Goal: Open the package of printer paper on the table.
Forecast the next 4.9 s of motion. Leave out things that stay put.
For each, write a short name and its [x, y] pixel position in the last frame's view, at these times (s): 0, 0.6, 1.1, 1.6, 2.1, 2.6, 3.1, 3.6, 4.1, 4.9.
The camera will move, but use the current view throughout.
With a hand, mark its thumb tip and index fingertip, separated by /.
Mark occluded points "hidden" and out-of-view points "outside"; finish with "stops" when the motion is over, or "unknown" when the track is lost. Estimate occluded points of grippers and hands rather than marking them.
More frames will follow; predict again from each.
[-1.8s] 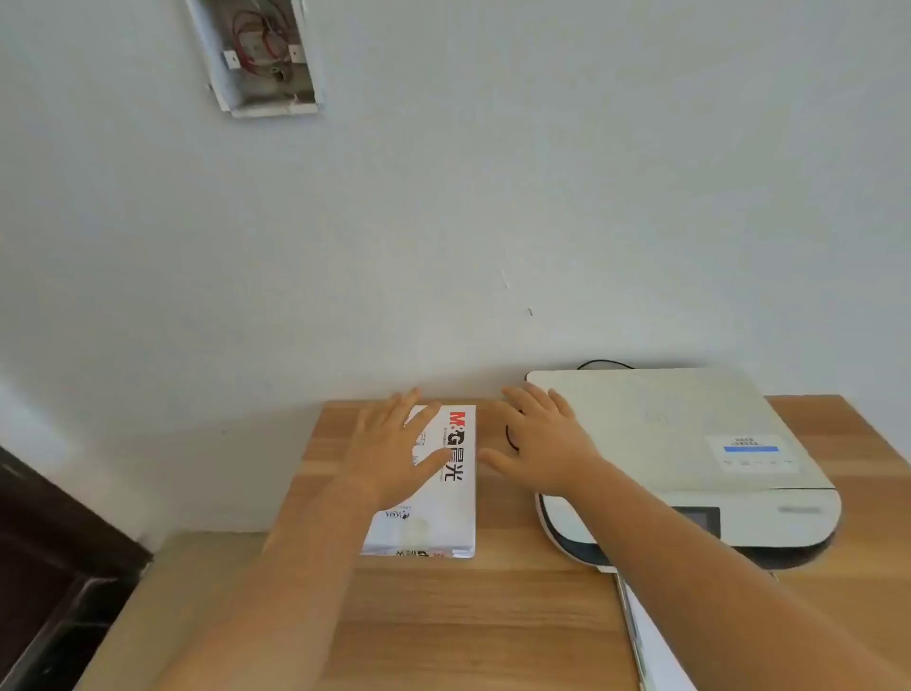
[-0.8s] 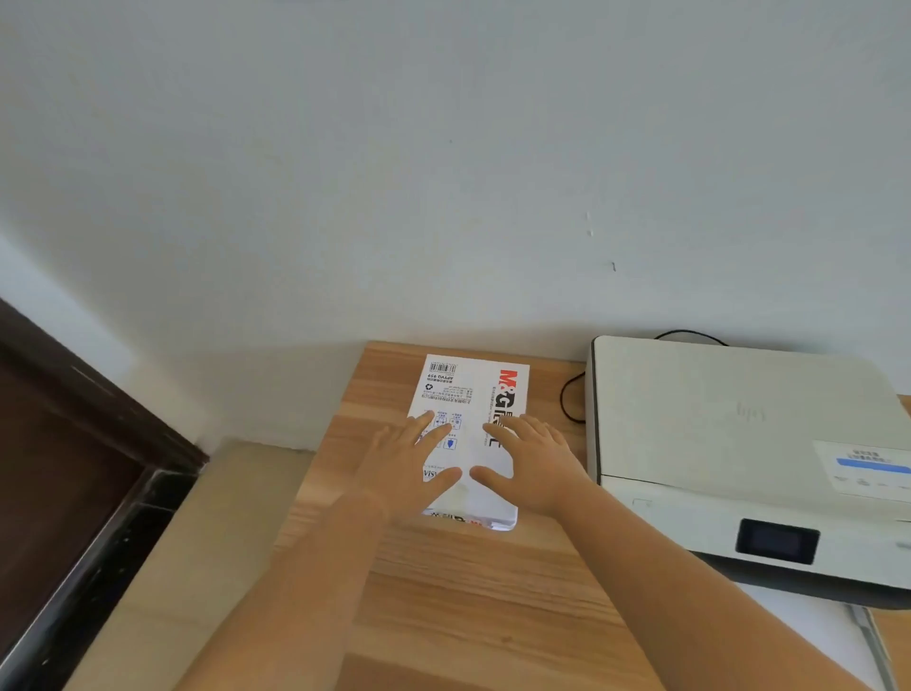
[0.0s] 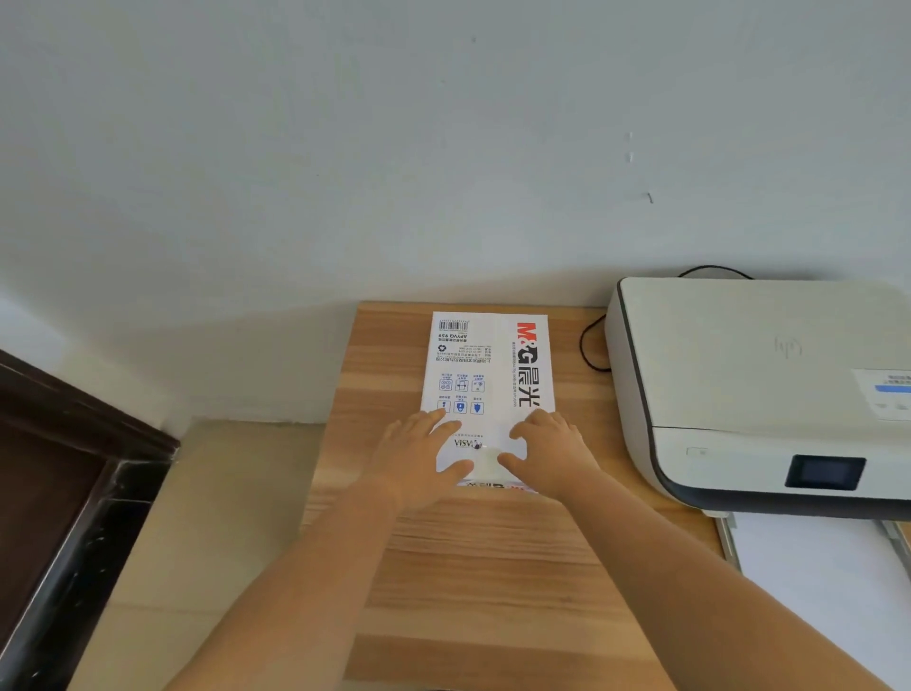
left hand: [468, 458]/[457, 416] [452, 479]/[442, 445] [454, 481]/[446, 448] [444, 486]/[437, 452] [451, 488]/[445, 456] [463, 486]/[455, 449] [468, 488]/[460, 450] [465, 490]/[455, 454] [471, 491]/[463, 453] [465, 500]/[457, 449]
right hand: [498, 452]/[510, 430] [513, 450]/[510, 452] [499, 458]/[502, 448] [503, 461]/[495, 466] [501, 514]/[498, 518] [500, 547]/[506, 555] [520, 493]/[533, 451] [522, 501]/[539, 453] [541, 510]/[557, 463] [562, 508]/[567, 470]

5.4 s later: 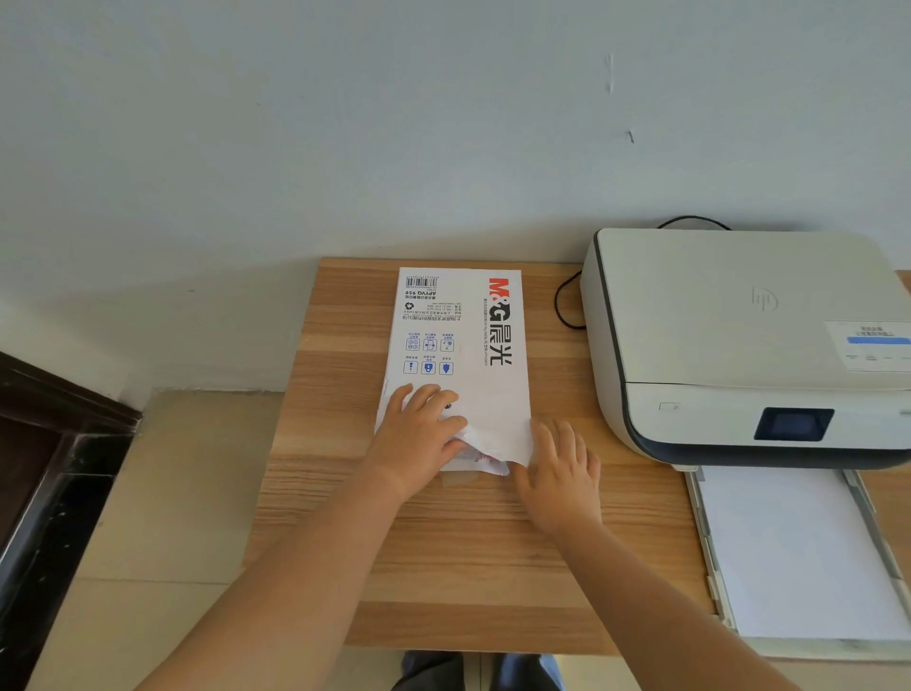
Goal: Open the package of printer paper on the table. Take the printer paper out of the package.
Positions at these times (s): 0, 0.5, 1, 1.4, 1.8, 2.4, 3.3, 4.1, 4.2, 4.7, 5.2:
stack of white paper sheets: hidden hidden hidden hidden hidden [458, 437] [432, 455] [459, 497] [459, 499] [455, 522] [453, 532]
left hand: [456, 446]/[454, 432] [467, 415]/[459, 379] [449, 451]/[439, 422] [453, 429]/[449, 411] [448, 429]/[443, 418] [444, 427]/[442, 420] [418, 496]/[432, 484] [444, 511]/[428, 488] [437, 507]/[422, 485] [407, 498]/[388, 474] [408, 510]/[390, 473]
right hand: [517, 460]/[534, 425] [475, 418]/[501, 377] [480, 409]/[505, 369] [481, 407]/[506, 364] [480, 405]/[504, 365] [480, 405]/[503, 364] [490, 463]/[506, 414] [514, 509]/[514, 500] [513, 512]/[513, 502] [512, 562]/[512, 552] [505, 533]/[519, 488]

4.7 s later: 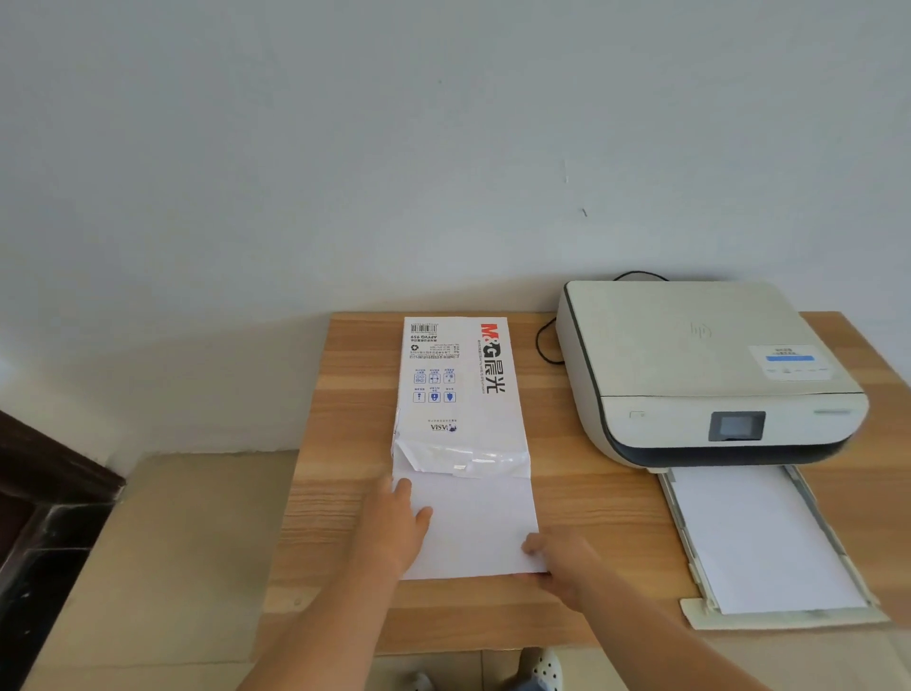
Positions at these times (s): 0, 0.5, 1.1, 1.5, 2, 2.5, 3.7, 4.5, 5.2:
stack of white paper sheets: [468, 523] [467, 532] [473, 545] [472, 565] [460, 626] [450, 635] [807, 610] outside [883, 514]
left hand: [426, 503]/[406, 485] [426, 516]/[407, 486] [435, 538]/[406, 502] [438, 568]/[403, 532] [418, 608]/[390, 580] [399, 648]/[362, 591] [748, 637]/[700, 572] [858, 532]/[816, 482] [843, 529]/[795, 490]
right hand: [521, 553]/[520, 547] [513, 526]/[521, 489] [534, 563]/[527, 519] [533, 589]/[528, 538] [501, 635]/[522, 577] [512, 677]/[545, 580] outside/[894, 569] outside outside

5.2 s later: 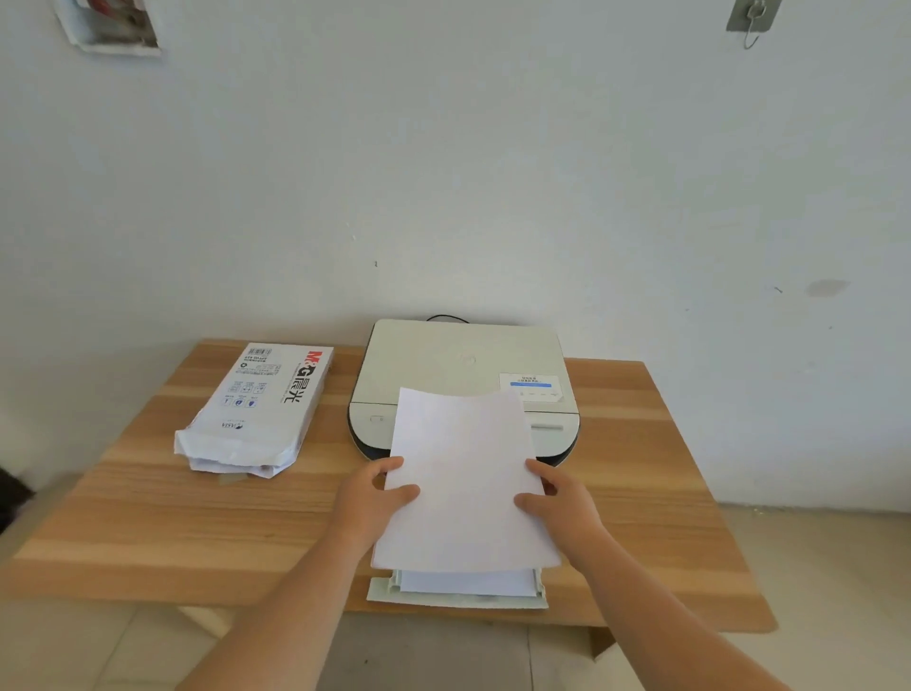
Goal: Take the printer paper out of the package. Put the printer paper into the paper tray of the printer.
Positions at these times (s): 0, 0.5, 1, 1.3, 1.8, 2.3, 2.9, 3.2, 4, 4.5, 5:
stack of white paper sheets: [464, 480] [470, 520] [462, 566] [467, 575] [470, 575] [468, 558] [464, 537] [458, 534] [467, 528] stops
left hand: [417, 485]/[402, 458] [425, 528]/[411, 502] [418, 577]/[406, 548] [422, 590]/[411, 561] [422, 594]/[409, 567] [410, 573]/[402, 552] [426, 539]/[409, 516] [429, 541]/[411, 512] [429, 528]/[410, 504] [415, 533]/[410, 508] [411, 522]/[406, 501]
right hand: [519, 498]/[529, 462] [526, 536]/[530, 503] [516, 593]/[524, 558] [523, 604]/[531, 572] [526, 610]/[532, 581] [520, 579]/[529, 554] [493, 534]/[516, 520] [477, 532]/[510, 512] [507, 532]/[517, 506] [523, 531]/[516, 500] [525, 525]/[514, 496]

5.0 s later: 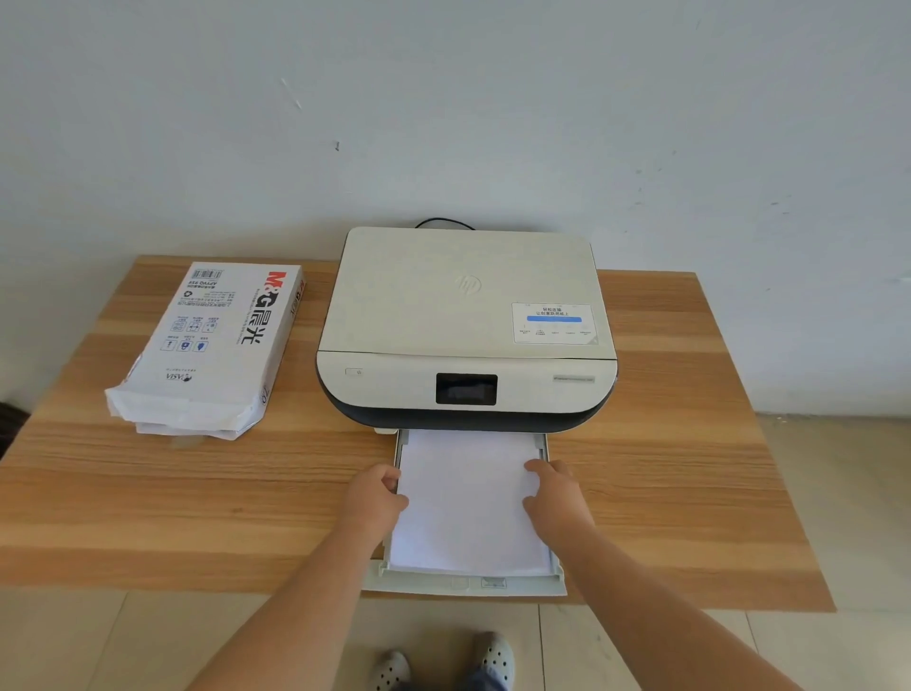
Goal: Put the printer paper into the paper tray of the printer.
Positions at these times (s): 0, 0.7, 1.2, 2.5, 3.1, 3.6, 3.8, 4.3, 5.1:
left hand: [403, 499]/[398, 471] [409, 499]/[405, 476] [438, 572]/[458, 517] [425, 556]/[448, 510] [425, 557]/[449, 515] [423, 559]/[449, 505] [424, 559]/[450, 505] [424, 560]/[450, 505] [430, 540]/[434, 479]
right hand: [542, 497]/[529, 459] [541, 501]/[537, 473] [531, 523]/[524, 498] [521, 565]/[505, 516] [522, 566]/[505, 518] [518, 567]/[499, 507] [518, 566]/[500, 505] [519, 569]/[495, 505] [535, 502]/[536, 475]

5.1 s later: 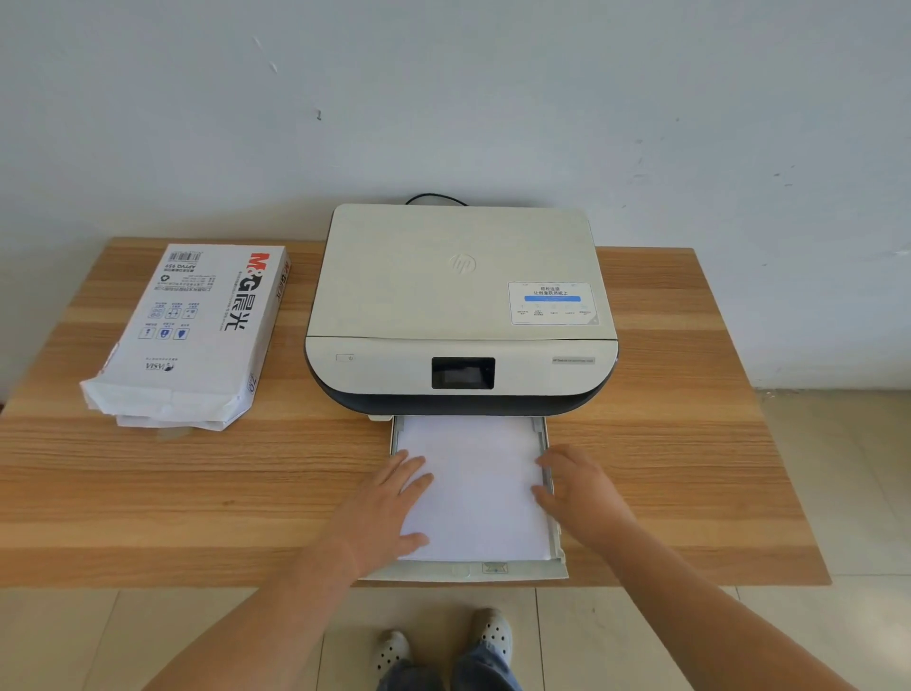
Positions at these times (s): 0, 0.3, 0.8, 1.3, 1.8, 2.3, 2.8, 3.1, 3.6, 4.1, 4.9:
left hand: [429, 528]/[432, 466] [398, 469]/[386, 464] [398, 462]/[389, 465] [395, 462]/[391, 474] [399, 461]/[394, 468] [399, 461]/[396, 468] [396, 459]/[395, 471] [397, 458]/[395, 470] [394, 457]/[394, 467] [392, 462]/[394, 463] [433, 542]/[423, 499]
right hand: [535, 486]/[536, 459] [560, 458]/[562, 476] [552, 467]/[554, 482] [552, 469]/[553, 483] [550, 469]/[551, 483] [549, 470]/[547, 483] [549, 468]/[547, 481] [549, 470]/[548, 481] [551, 470]/[547, 480] [550, 468]/[545, 474] [520, 538]/[533, 488]

